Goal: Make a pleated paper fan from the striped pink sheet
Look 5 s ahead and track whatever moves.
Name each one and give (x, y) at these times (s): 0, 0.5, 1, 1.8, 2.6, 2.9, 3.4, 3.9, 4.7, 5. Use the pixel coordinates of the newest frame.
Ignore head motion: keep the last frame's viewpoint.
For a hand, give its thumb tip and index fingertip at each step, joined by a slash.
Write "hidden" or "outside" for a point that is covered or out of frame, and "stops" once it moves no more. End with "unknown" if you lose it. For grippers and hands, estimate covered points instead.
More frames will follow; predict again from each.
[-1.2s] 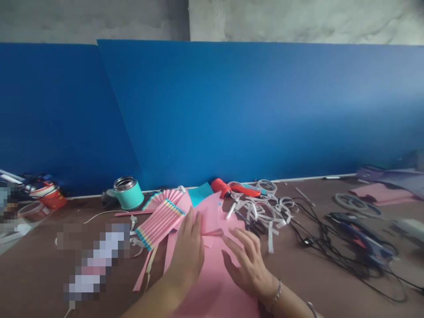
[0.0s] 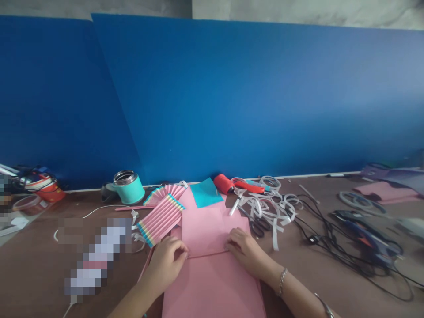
left hand: (183, 252)/(187, 255) (182, 250)/(187, 252) (178, 249)/(186, 245) (180, 251)/(185, 252) (180, 258)/(198, 258) (179, 256)/(195, 255) (209, 233)/(213, 236) (198, 258)/(210, 248) (186, 251)/(191, 253) (186, 251)/(190, 254)
right hand: (228, 243)/(229, 251) (230, 245)/(228, 248) (230, 245)/(228, 246) (230, 245)/(227, 245) (229, 250)/(219, 254) (227, 249)/(227, 257) (224, 249)/(217, 250) (222, 247)/(218, 253) (226, 245)/(228, 253) (227, 244)/(230, 253)

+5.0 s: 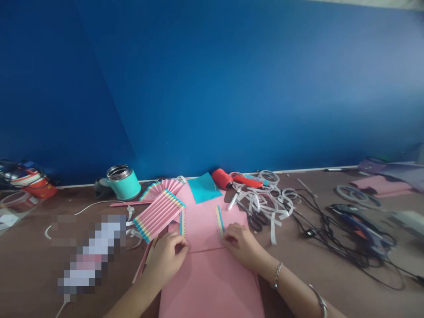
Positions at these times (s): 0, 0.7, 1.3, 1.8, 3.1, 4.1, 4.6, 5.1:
pink sheet with striped edges: (202, 230) (202, 228) (203, 228) (200, 218) (204, 229) (203, 230) (204, 231) (202, 221)
left hand: (183, 246)/(188, 249) (184, 253)/(207, 249) (175, 249)/(189, 248) (197, 228)/(200, 230) (186, 244)/(189, 250) (183, 245)/(198, 242) (178, 250)/(196, 250) (205, 235)/(207, 240)
right hand: (225, 239)/(227, 247) (220, 244)/(212, 245) (229, 246)/(221, 248) (220, 250)/(210, 251) (226, 239)/(224, 247) (227, 240)/(219, 236) (232, 249)/(220, 247) (224, 237)/(216, 237)

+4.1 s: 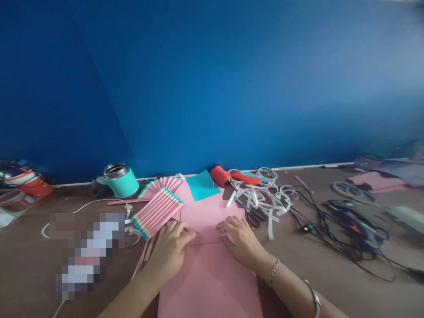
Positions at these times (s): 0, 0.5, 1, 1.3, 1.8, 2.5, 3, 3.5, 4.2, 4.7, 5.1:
pink sheet with striped edges: (201, 227) (203, 227) (200, 218) (204, 208) (203, 225) (203, 228) (203, 228) (203, 228) (202, 227) (205, 219) (205, 211)
left hand: (182, 242)/(196, 239) (177, 247)/(195, 246) (204, 232)/(205, 237) (199, 213)/(202, 226) (198, 245)/(208, 238) (184, 242)/(191, 244) (184, 240)/(189, 242) (182, 240)/(188, 240) (185, 248)/(203, 245) (173, 228)/(176, 222) (202, 216)/(201, 231)
right hand: (226, 236)/(217, 233) (230, 245)/(219, 243) (223, 234)/(215, 233) (224, 238)/(217, 232) (221, 237)/(218, 243) (226, 235)/(222, 240) (227, 235)/(225, 240) (229, 235)/(226, 241) (228, 245)/(214, 243) (228, 235)/(220, 237) (222, 241)/(213, 239)

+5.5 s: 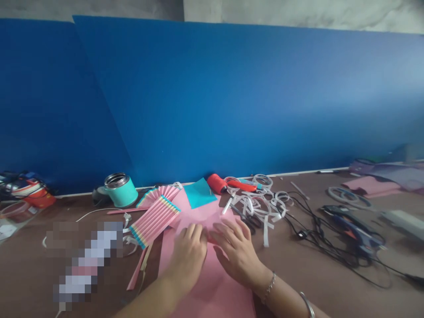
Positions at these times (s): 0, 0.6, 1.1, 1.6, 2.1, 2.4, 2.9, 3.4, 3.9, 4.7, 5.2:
pink sheet with striped edges: (202, 228) (199, 236) (199, 234) (198, 234) (199, 234) (199, 235) (198, 236) (200, 227) (205, 220) (205, 238) (203, 240)
left hand: (198, 242)/(204, 240) (182, 250)/(188, 253) (178, 244)/(182, 248) (177, 245)/(183, 245) (179, 249)/(200, 244) (183, 250)/(199, 247) (179, 252)/(191, 254) (189, 252)/(192, 248) (204, 221)/(205, 234) (187, 253)/(195, 255) (182, 252)/(185, 255)
right hand: (218, 244)/(210, 238) (221, 245)/(214, 249) (221, 242)/(220, 246) (222, 240)/(220, 243) (218, 249)/(205, 249) (218, 252)/(208, 253) (220, 250)/(217, 254) (222, 241)/(212, 240) (217, 246)/(207, 244) (221, 249)/(216, 253) (224, 242)/(224, 250)

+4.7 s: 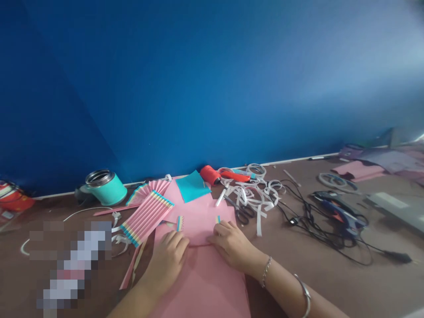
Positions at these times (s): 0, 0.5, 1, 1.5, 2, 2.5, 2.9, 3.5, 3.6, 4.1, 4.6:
pink sheet with striped edges: (199, 231) (197, 234) (196, 231) (195, 231) (195, 230) (195, 215) (191, 212) (195, 233) stops
left hand: (180, 248)/(189, 248) (176, 247)/(179, 250) (175, 242)/(179, 244) (174, 242)/(183, 239) (172, 246)/(189, 243) (179, 233)/(182, 237) (189, 224)/(191, 237) (177, 247)/(184, 250) (176, 246)/(182, 250) (175, 242)/(179, 245) (175, 243)/(179, 243)
right hand: (215, 242)/(210, 245) (218, 234)/(218, 242) (219, 231)/(217, 238) (220, 231)/(216, 233) (219, 242)/(207, 238) (217, 231)/(206, 228) (211, 241)/(202, 234) (216, 242)/(209, 245) (219, 243)/(209, 245) (218, 234)/(215, 240) (218, 231)/(218, 238)

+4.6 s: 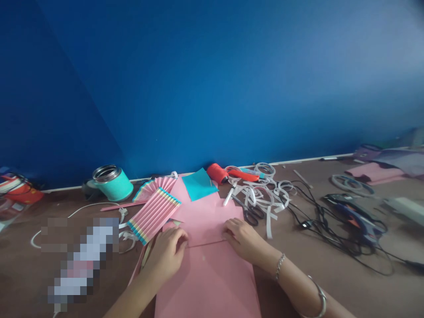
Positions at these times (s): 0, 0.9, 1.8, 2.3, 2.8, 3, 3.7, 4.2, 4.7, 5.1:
pink sheet with striped edges: (203, 234) (202, 232) (196, 226) (199, 233) (201, 239) (202, 238) (201, 236) (202, 234) (202, 233) (200, 226)
left hand: (182, 242)/(186, 242) (180, 247)/(198, 246) (195, 235)/(194, 252) (194, 245)/(202, 242) (183, 244)/(190, 248) (181, 241)/(187, 243) (180, 241)/(185, 242) (187, 244)/(203, 243) (169, 232)/(186, 224) (197, 239)/(201, 249)
right hand: (226, 231)/(226, 238) (224, 240)/(213, 243) (214, 252)/(205, 250) (216, 241)/(214, 245) (222, 240)/(218, 244) (221, 238)/(220, 243) (225, 238)/(224, 243) (218, 244)/(209, 247) (228, 245)/(217, 245) (225, 234)/(215, 234)

